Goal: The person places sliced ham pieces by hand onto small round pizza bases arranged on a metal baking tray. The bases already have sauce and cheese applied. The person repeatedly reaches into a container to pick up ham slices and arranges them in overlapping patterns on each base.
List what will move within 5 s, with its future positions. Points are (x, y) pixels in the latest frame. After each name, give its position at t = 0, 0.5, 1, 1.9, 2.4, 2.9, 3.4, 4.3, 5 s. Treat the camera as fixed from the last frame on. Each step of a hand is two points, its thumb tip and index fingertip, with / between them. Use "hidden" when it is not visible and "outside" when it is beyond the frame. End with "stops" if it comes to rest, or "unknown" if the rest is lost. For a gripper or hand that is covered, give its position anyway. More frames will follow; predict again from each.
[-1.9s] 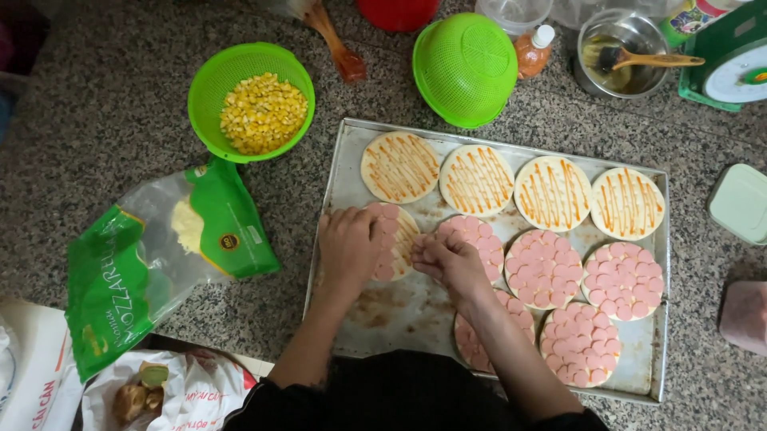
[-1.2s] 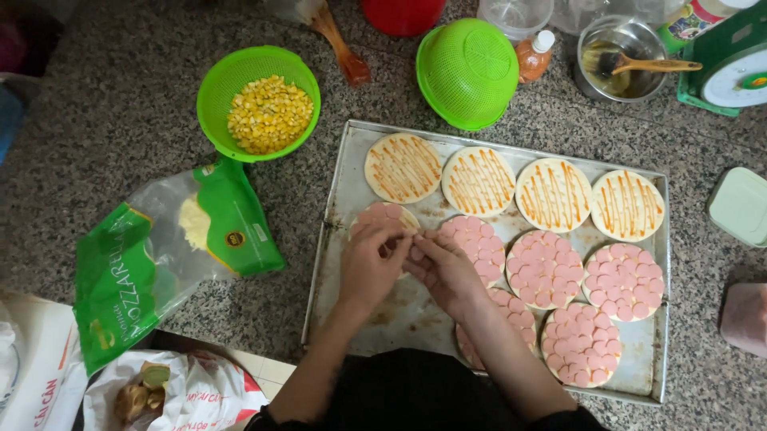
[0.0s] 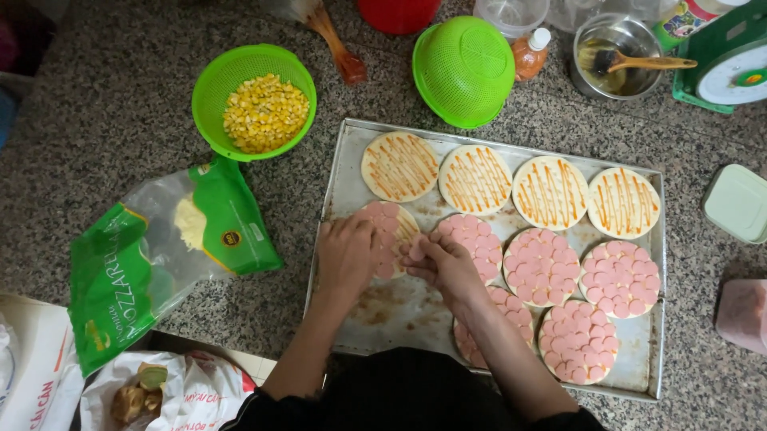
bunch of pink ham slices: (416, 249) (401, 254) (407, 253) (399, 253) (403, 252) hidden hidden hidden hidden
left hand: (379, 228)/(370, 237) (399, 246)/(393, 243) (369, 245)/(363, 252) (395, 241)/(390, 243) (374, 225)/(369, 225) (364, 216)/(356, 227) (399, 230)/(396, 229) (604, 325)/(606, 316) (617, 330)/(606, 319)
right hand: (421, 239)/(422, 243) (401, 254)/(396, 246) (411, 251)/(407, 236) (398, 248)/(394, 243) (409, 242)/(402, 241) (413, 240)/(403, 239) (492, 265)/(480, 262) outside outside

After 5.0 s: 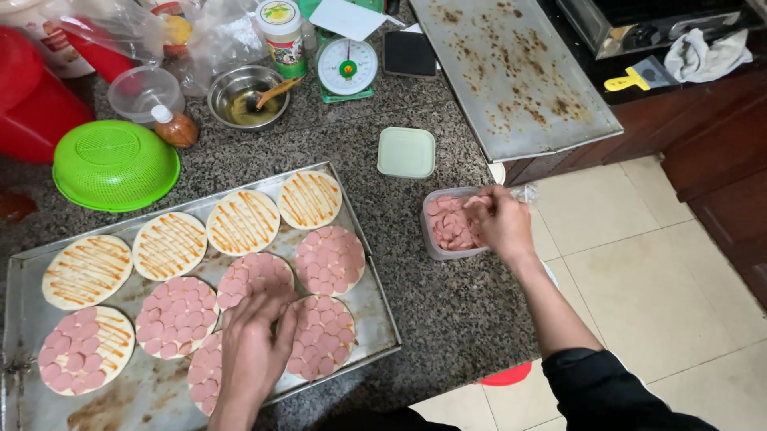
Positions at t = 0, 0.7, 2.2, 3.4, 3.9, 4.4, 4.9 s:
bunch of pink ham slices: (478, 210) (317, 275) (51, 322) (116, 351) (134, 353) (127, 365) (133, 358)
left hand: (293, 309)/(292, 304) (298, 290)/(291, 267) (25, 308)/(42, 313) (68, 352)/(91, 352) (71, 356)/(73, 373) (74, 374)/(81, 368) (66, 367)/(88, 362)
right hand: (478, 204)/(474, 203) (326, 267)/(319, 274) (49, 302)/(55, 322) (114, 350)/(121, 334) (123, 350)/(134, 345) (115, 370)/(121, 360) (127, 353)/(139, 347)

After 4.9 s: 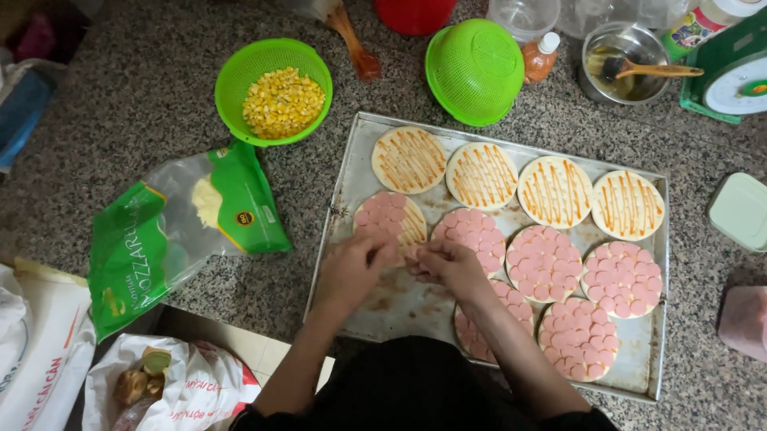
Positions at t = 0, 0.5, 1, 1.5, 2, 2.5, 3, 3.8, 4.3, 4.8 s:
bunch of pink ham slices: (413, 257) (418, 257) (437, 259) (445, 252) (453, 238) (455, 239) (448, 243) (449, 246) (459, 239) (459, 237)
left hand: (391, 243)/(387, 242) (378, 236)/(370, 248) (426, 250)/(423, 246) (444, 241)/(437, 243) (411, 212)/(405, 216) (414, 206)/(402, 210) (443, 226)/(436, 228) (447, 229)/(440, 230) (406, 216)/(400, 217) (419, 216)/(410, 220)
right hand: (418, 253)/(416, 249) (424, 247)/(416, 248) (439, 236)/(431, 251) (445, 229)/(442, 241) (455, 225)/(451, 233) (456, 224)/(452, 230) (449, 222)/(441, 231) (450, 225)/(444, 236) (471, 222)/(458, 231) (468, 224)/(455, 230)

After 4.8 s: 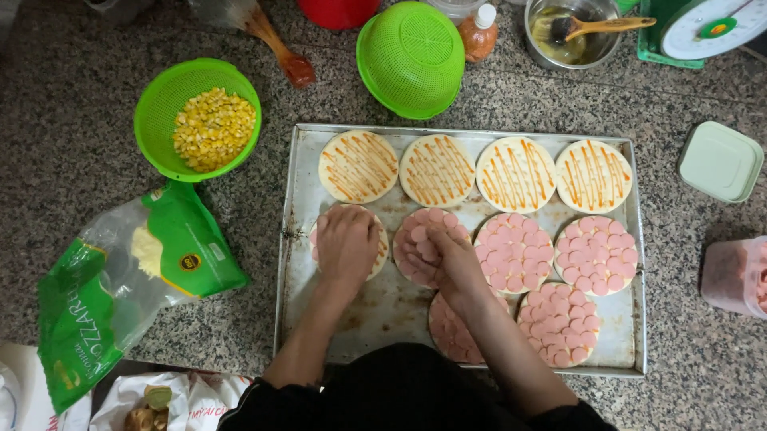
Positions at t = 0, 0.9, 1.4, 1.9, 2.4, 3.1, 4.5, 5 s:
bunch of pink ham slices: (422, 242) (411, 255) (413, 248) (410, 255) (401, 279) (421, 260) (415, 257) (425, 260)
left hand: (380, 224)/(372, 230) (364, 236)/(363, 232) (378, 231)/(370, 237) (387, 237)/(380, 243) (388, 266)/(376, 272) (379, 245)/(369, 251) (362, 259)/(351, 263) (382, 272)/(374, 277)
right hand: (428, 228)/(418, 233) (408, 250)/(405, 243) (412, 245)/(408, 233) (407, 248)/(406, 242) (396, 270)/(390, 263) (415, 259)/(413, 247) (418, 244)/(411, 250) (418, 252)/(420, 245)

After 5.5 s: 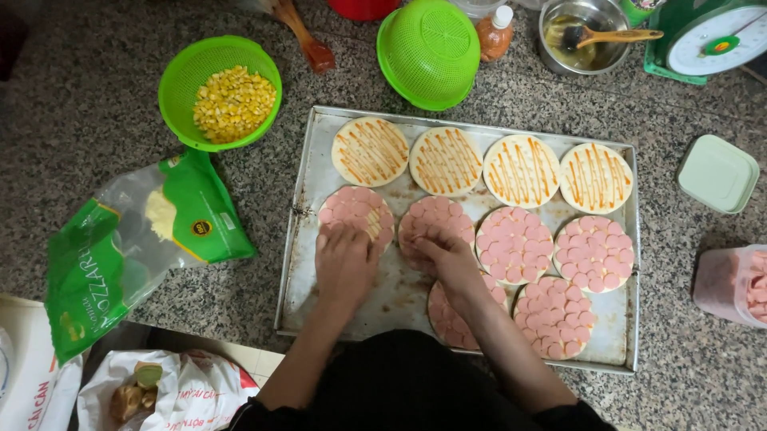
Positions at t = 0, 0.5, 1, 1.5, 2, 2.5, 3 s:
bunch of pink ham slices: (421, 245) (389, 257) hidden hidden hidden hidden hidden
left hand: (379, 243)/(366, 249) (378, 263)/(375, 257) (365, 260)/(365, 258) (372, 249)/(362, 248) (357, 246)/(352, 245) (365, 260)/(365, 252) (450, 256)/(448, 248)
right hand: (415, 240)/(416, 237) (382, 265)/(380, 247) (394, 256)/(381, 249) (390, 265)/(379, 252) (395, 265)/(382, 249) (423, 266)/(417, 251) (617, 295)/(612, 283)

